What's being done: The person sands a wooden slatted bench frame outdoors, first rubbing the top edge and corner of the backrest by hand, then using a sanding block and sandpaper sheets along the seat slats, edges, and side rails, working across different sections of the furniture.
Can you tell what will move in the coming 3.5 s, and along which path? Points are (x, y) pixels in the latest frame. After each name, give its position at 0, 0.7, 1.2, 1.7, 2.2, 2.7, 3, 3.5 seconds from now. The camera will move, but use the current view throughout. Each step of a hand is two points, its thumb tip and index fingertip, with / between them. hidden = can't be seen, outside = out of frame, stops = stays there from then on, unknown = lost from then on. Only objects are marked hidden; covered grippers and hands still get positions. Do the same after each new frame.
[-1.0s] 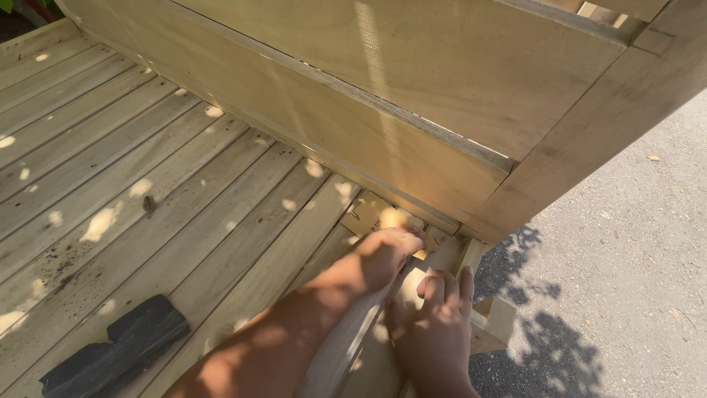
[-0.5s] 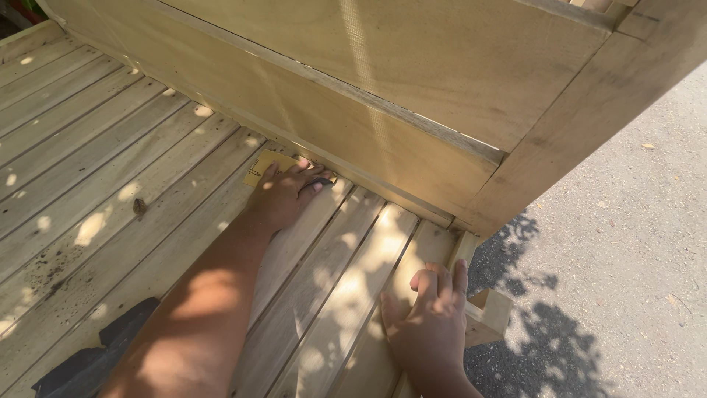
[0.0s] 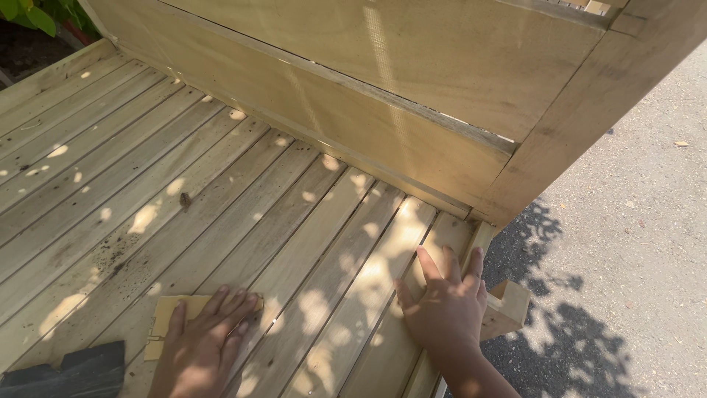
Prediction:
yellow sandpaper sheet: (193, 321) (216, 326) (321, 200) (242, 300) (292, 238) (320, 205) (282, 249) (282, 217)
left hand: (249, 320)/(261, 285) (263, 338)/(282, 307) (360, 207)/(366, 195) (289, 312)/(300, 284) (334, 250)/(342, 228) (360, 211)/(364, 199) (319, 266)/(328, 242) (319, 213)/(322, 199)

